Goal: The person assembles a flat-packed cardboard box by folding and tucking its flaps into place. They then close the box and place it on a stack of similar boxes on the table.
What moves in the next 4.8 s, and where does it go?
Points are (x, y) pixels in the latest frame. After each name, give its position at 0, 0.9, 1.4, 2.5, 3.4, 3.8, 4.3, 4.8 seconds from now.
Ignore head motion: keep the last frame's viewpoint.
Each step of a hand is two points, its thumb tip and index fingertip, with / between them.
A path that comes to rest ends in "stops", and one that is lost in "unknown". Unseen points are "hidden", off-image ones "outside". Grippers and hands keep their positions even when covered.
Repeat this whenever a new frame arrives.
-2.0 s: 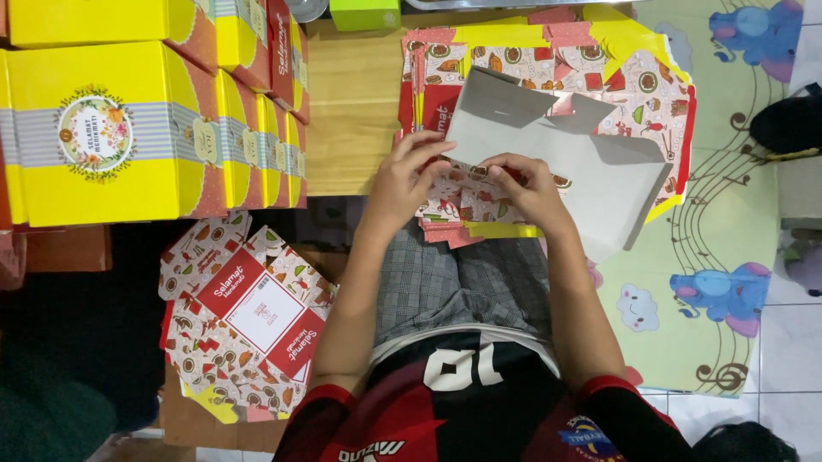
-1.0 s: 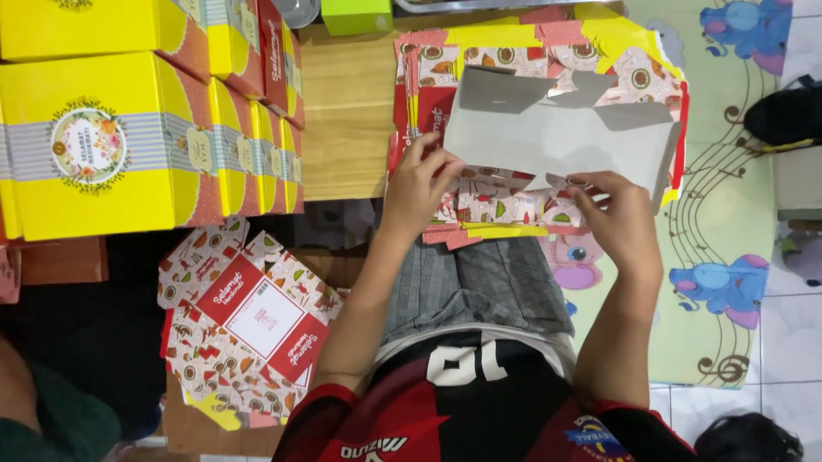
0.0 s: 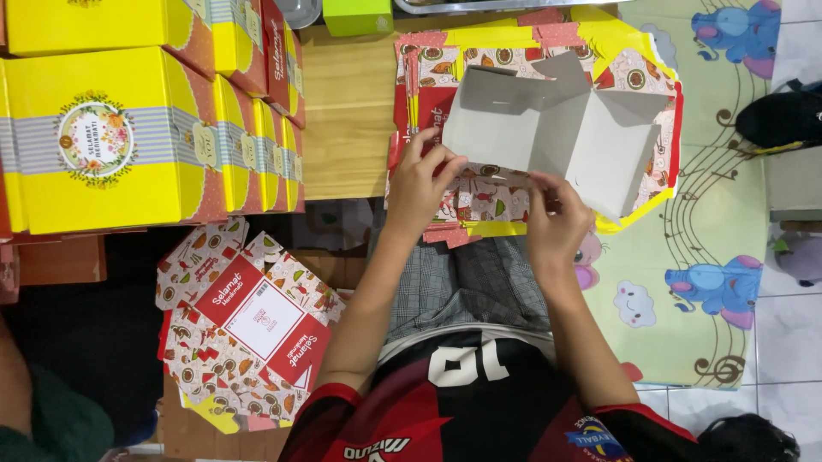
red and white food-patterned cardboard box: (533, 135) (532, 124) (529, 124) (537, 127) (473, 171) (473, 170) (469, 173) (445, 158)
left hand: (463, 159)/(454, 166) (466, 163)/(464, 168) (463, 156)/(459, 162) (477, 166)/(474, 142) (435, 132)/(419, 92) (422, 127)/(416, 103) (411, 130)/(409, 101) (476, 210)/(479, 173)
right hand: (533, 182)/(532, 175) (515, 174)/(504, 171) (518, 172)/(509, 153) (505, 184)/(497, 177) (535, 173)/(541, 128) (530, 167)/(528, 124) (515, 170)/(524, 139) (504, 176)/(496, 157)

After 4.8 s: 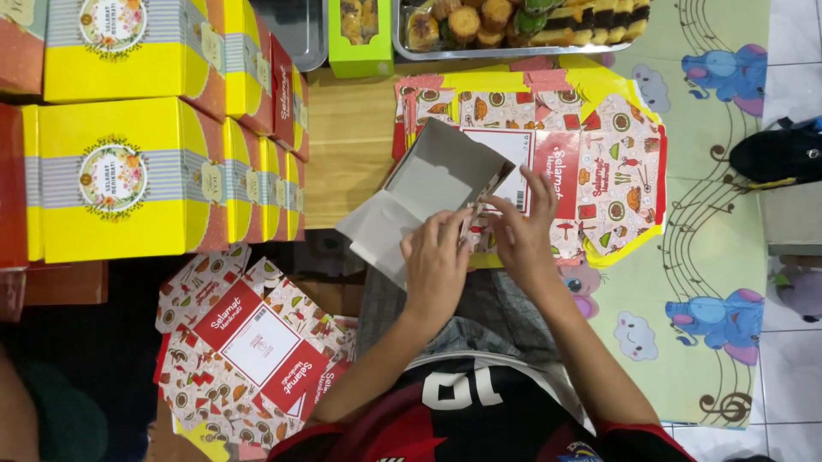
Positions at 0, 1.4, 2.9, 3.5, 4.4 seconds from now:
red and white food-patterned cardboard box: (437, 195) (438, 171) (431, 172) (440, 170) (441, 171)
left hand: (466, 244)/(469, 210) (428, 201)/(429, 202) (446, 211)/(449, 211) (452, 214)/(452, 208) (451, 215)/(448, 216)
right hand: (494, 212)/(486, 195) (485, 196)/(478, 192) (473, 204)/(462, 199) (475, 214)/(470, 205) (468, 217)/(465, 205)

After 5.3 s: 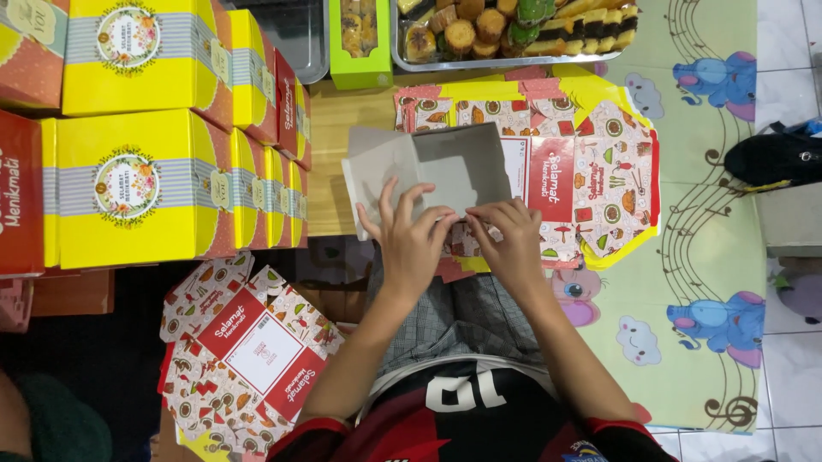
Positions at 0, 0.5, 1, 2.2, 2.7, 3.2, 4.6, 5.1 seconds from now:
red and white food-patterned cardboard box: (442, 176) (466, 188) (475, 205) (465, 198) (454, 184) (472, 167) stops
left hand: (455, 214)/(448, 219) (445, 248)/(419, 228) (441, 236)/(422, 216) (420, 226)/(409, 210) (414, 212)/(402, 196) (425, 190)/(412, 175) (428, 183)/(413, 147) (426, 196)/(416, 157)
right hand: (469, 219)/(467, 212) (458, 257)/(447, 247) (533, 236)/(540, 215) (513, 238)/(516, 208) (507, 201)/(512, 178) (523, 174)/(526, 163) (506, 181)/(523, 146) (505, 193)/(519, 153)

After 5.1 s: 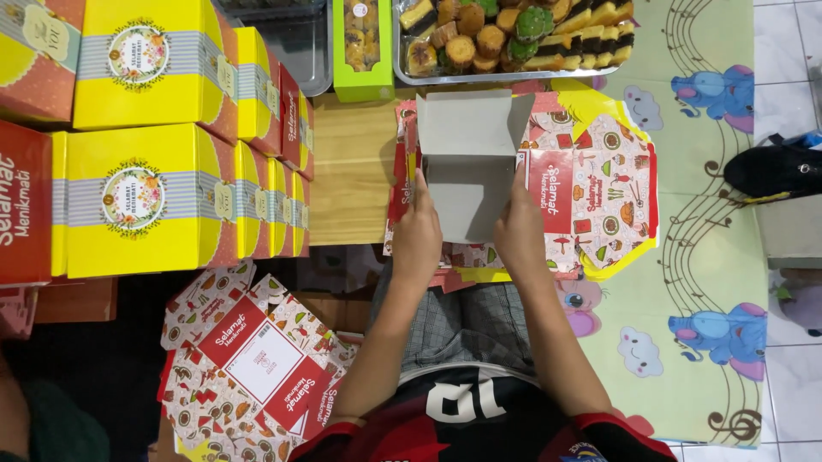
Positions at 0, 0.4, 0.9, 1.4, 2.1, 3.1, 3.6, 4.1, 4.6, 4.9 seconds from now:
red and white food-patterned cardboard box: (469, 180) (469, 183) (468, 183) (469, 181) (470, 180) (470, 199) stops
left hand: (426, 209)/(417, 171) (429, 218)/(418, 173) (425, 223)/(416, 173) (429, 210)/(420, 171) (405, 171)/(370, 145) (406, 179)/(414, 157) (416, 238)/(410, 194) (426, 237)/(415, 189) (422, 238)/(423, 186) (423, 244)/(419, 190)
right hand: (504, 207)/(518, 167) (493, 205)/(518, 169) (502, 213)/(519, 173) (507, 219)/(519, 172) (527, 183)/(549, 149) (548, 175)/(542, 166) (506, 226)/(512, 202) (505, 221)/(504, 209) (503, 222)/(499, 208) (504, 223)/(504, 204)

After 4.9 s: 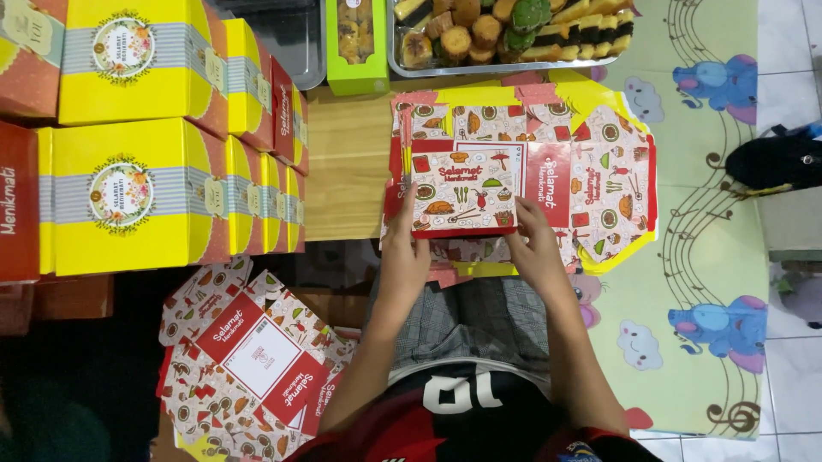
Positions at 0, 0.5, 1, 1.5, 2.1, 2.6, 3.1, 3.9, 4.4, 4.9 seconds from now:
left hand: (420, 238)/(415, 183) (439, 231)/(427, 189) (437, 234)/(427, 197) (438, 236)/(442, 211) (418, 239)/(426, 224) (410, 239)/(426, 223) (427, 231)/(427, 210) (424, 229)/(427, 209) (422, 225)/(426, 208) (417, 211)/(409, 181)
right hand: (501, 216)/(502, 197) (500, 229)/(502, 193) (498, 225)/(500, 196) (496, 228)/(498, 202) (493, 236)/(501, 202) (492, 235)/(501, 203) (494, 231)/(500, 202) (496, 230)/(498, 202) (495, 229)/(499, 204) (505, 226)/(500, 203)

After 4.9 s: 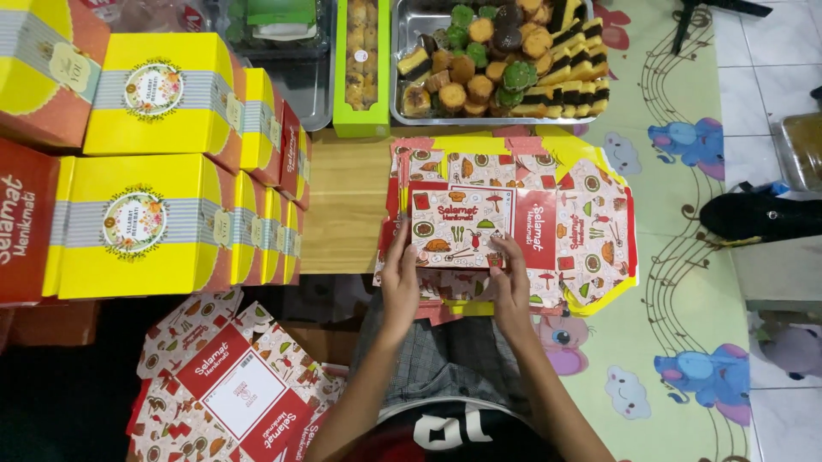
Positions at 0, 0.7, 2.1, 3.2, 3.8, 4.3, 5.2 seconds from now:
red and white food-patterned cardboard box: (460, 228) (460, 225) (458, 225) (462, 227) (465, 226) (464, 225) (323, 239)
left hand: (413, 247)/(406, 219) (447, 206)/(431, 172) (441, 207)/(434, 172) (426, 267)/(426, 243) (414, 274)/(427, 237) (413, 267)/(425, 237) (319, 350)/(259, 310)
right hand: (496, 265)/(491, 243) (469, 209)/(472, 179) (474, 210)/(471, 182) (488, 273)/(493, 256) (489, 273)/(496, 260) (487, 267)/(493, 255) (384, 279)/(408, 205)

